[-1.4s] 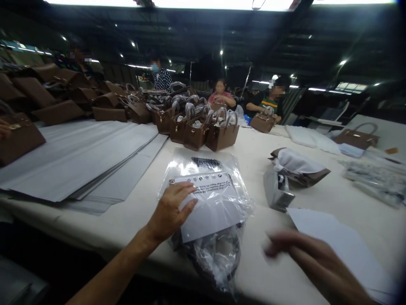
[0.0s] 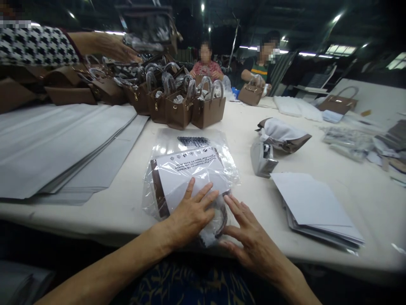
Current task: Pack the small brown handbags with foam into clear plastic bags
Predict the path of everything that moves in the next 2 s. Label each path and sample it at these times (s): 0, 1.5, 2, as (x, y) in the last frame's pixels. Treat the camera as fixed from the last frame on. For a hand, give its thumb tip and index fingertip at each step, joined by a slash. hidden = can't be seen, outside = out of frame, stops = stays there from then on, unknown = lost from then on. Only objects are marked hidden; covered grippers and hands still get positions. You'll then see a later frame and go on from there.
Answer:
right hand: (224, 240)/(221, 233) (212, 236)/(213, 213) (214, 230)/(211, 211)

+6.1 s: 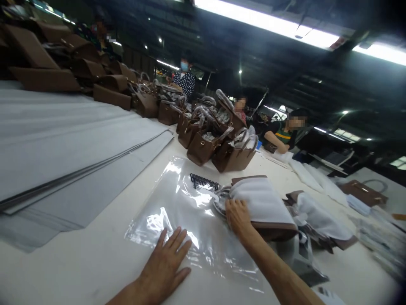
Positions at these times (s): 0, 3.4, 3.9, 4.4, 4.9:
brown handbag wrapped in white foam: (261, 208) outside stops
clear plastic bag with printed warning: (190, 220) (206, 212) (209, 212) (206, 210) (205, 208)
brown cardboard sheet: hidden hidden hidden (310, 242) (325, 221)
left hand: (186, 269)/(193, 243) (197, 236)/(195, 239) (209, 230)/(205, 235) (216, 234)/(211, 235) (234, 226)/(230, 227)

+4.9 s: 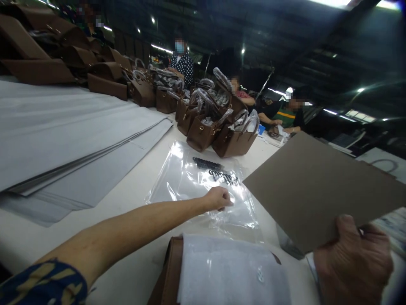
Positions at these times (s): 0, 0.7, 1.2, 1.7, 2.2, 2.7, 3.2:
clear plastic bag with printed warning: (204, 188) (205, 189) (200, 189) (202, 189) (205, 189) (214, 190) (210, 194)
brown cardboard sheet: (320, 191) (350, 207) (285, 221) (301, 230) (299, 240) (271, 207) (248, 179)
left hand: (233, 204)/(229, 205) (236, 220)/(252, 206) (248, 194)/(244, 203) unknown
right hand: (340, 214)/(340, 213) (365, 245)/(364, 238) (299, 242)/(309, 245) (324, 248)/(333, 243) (311, 245)/(305, 238) unknown

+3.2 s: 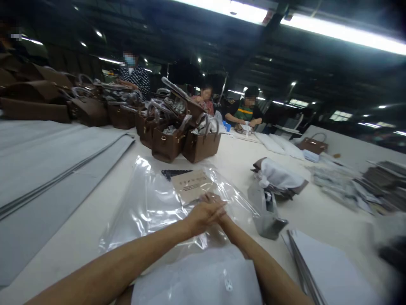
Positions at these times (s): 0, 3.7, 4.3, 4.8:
brown handbag wrapped in white foam: (195, 280) outside outside outside
left hand: (220, 211)/(224, 204) outside outside unknown
right hand: (197, 194)/(197, 194) outside/(309, 304) outside outside

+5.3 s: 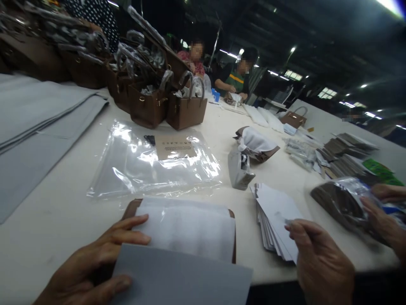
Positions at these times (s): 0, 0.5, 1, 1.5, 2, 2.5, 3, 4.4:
brown handbag wrapped in white foam: (174, 233) (173, 233) (177, 230) (177, 222) (168, 214) (185, 202) (185, 192) (160, 210)
white card sheet: (182, 278) (183, 275) (182, 272) (182, 265) (187, 247) (197, 229) (201, 215) (190, 217)
right hand: (292, 228)/(291, 224) (222, 242)/(216, 243) (206, 234)/(202, 202) (229, 213)/(226, 197) (221, 225)/(225, 198) (221, 208)/(224, 187) (174, 179)/(176, 181) (187, 179)/(192, 180)

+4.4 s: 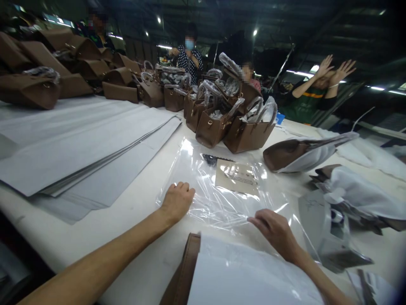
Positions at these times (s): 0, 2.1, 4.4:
clear plastic bag with printed warning: (222, 191) (239, 203) hidden
brown cardboard sheet: (237, 178) (246, 188) hidden
left hand: (194, 195)/(196, 199) (207, 205)/(198, 219) unknown
right hand: (250, 220)/(254, 223) (311, 266)/(298, 262) unknown

